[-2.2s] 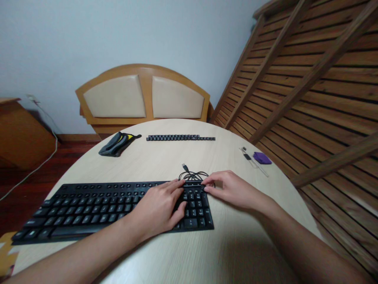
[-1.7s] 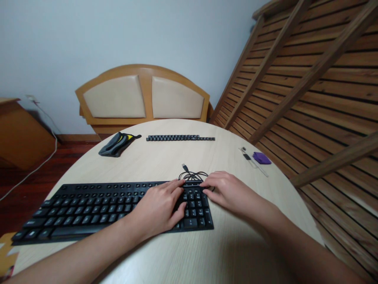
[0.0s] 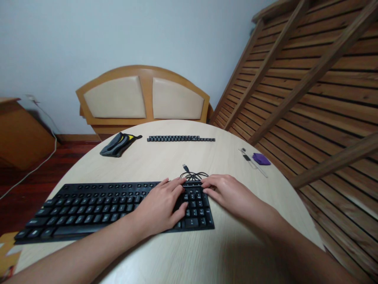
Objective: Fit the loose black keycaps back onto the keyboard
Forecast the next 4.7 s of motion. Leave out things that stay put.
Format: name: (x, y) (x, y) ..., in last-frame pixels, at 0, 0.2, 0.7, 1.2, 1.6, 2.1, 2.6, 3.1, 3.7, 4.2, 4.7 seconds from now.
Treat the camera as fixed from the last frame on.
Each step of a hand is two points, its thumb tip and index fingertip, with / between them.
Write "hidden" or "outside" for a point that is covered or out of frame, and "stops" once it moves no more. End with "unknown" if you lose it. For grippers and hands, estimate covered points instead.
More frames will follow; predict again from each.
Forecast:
black keycap: (214, 140) (214, 140) (217, 140) (215, 141) (209, 157) (201, 177) (198, 184) (197, 187) stops
right hand: (204, 189)/(200, 192) (208, 175)/(205, 178) (217, 146)/(217, 140) (216, 143)/(215, 141) (210, 159)/(209, 158) (200, 178)/(195, 176) (198, 184)/(195, 185) (199, 188)/(197, 188) stops

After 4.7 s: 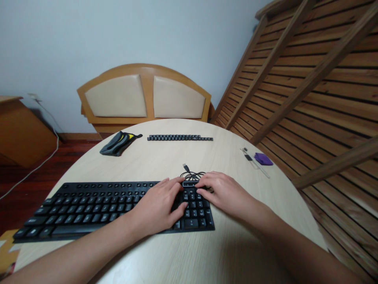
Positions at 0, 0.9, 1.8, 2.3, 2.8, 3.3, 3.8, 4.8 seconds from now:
black keycap: (211, 139) (211, 139) (211, 139) (211, 139) (211, 139) (214, 138) (215, 147) (192, 185)
right hand: (198, 190)/(196, 190) (198, 190)/(196, 192) (198, 190)/(198, 193) (199, 191)/(198, 194) (210, 159)/(208, 157) (212, 144)/(214, 136) (216, 149)/(215, 147) (194, 186)/(190, 187)

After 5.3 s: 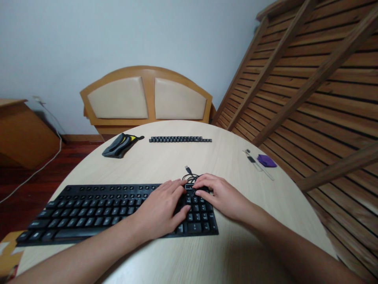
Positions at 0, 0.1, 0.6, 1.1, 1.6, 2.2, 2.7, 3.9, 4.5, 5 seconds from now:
black keyboard: (126, 211) (126, 211) (126, 211) (126, 211) (126, 211) (126, 211) (150, 206) stops
black keycap: (210, 140) (210, 140) (210, 140) (210, 140) (210, 140) (210, 140) (210, 140) (213, 144) (211, 182) (207, 185)
left hand: (188, 207)/(187, 196) (187, 206)/(187, 197) (187, 206)/(188, 194) (188, 207)/(193, 190) (187, 206)/(194, 194) (186, 204)/(191, 190) stops
right hand: (196, 191)/(192, 191) (196, 192)/(192, 191) (196, 194)/(192, 191) (196, 193)/(191, 191) (196, 193)/(192, 195) (195, 193)/(193, 194) (215, 188)/(211, 195) (214, 147)/(213, 144) (211, 183)/(206, 183) (208, 185)/(205, 186)

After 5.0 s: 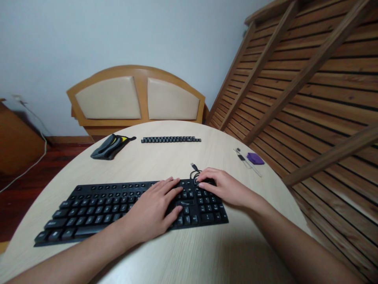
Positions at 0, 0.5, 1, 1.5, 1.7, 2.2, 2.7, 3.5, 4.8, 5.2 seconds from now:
black keyboard: (139, 207) (139, 207) (139, 207) (139, 207) (139, 207) (139, 207) (139, 207) (139, 207) (159, 201) (162, 198)
right hand: (199, 184)/(197, 185) (199, 185)/(198, 185) (199, 188)/(198, 186) (198, 188)/(196, 187) (199, 189)/(196, 188) (199, 189)/(196, 187) (199, 189)/(194, 187) (199, 187)/(197, 189) (211, 181)/(210, 184) (208, 161)/(207, 163)

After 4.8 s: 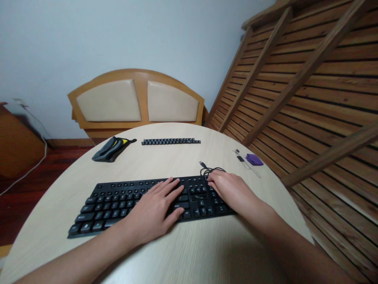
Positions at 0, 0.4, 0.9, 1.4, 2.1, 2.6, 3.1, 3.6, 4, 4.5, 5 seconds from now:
black keycap: (199, 141) (199, 141) (200, 140) (206, 152) (201, 171) (201, 174) (205, 177) (206, 178) (206, 179) stops
right hand: (211, 182)/(209, 185) (207, 163)/(207, 164) (197, 144)/(200, 139) (208, 154)/(206, 153) (202, 172)/(198, 168) (201, 177)/(198, 176) (207, 177)/(203, 177) (208, 178)/(204, 179) (207, 179)/(203, 180) (204, 182)/(201, 183) (204, 182)/(202, 183)

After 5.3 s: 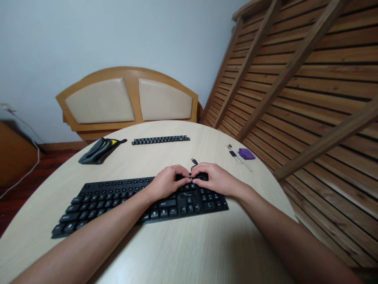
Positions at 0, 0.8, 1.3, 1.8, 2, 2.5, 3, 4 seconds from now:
black keycap: (189, 138) (189, 138) (189, 138) (189, 138) (192, 140) (188, 163) (186, 170) (188, 172)
left hand: (190, 180)/(191, 180) (190, 180)/(192, 183) (184, 173)/(185, 175) (182, 172)/(184, 175) (183, 171)/(184, 175) (184, 169)/(185, 171) (186, 172)/(189, 172) (187, 176)/(190, 173)
right hand: (193, 181)/(191, 180) (194, 181)/(191, 182) (195, 158)/(193, 158) (188, 143)/(188, 137) (189, 143)/(191, 141) (190, 163)/(186, 160) (187, 172)/(188, 169) (192, 170)/(188, 171)

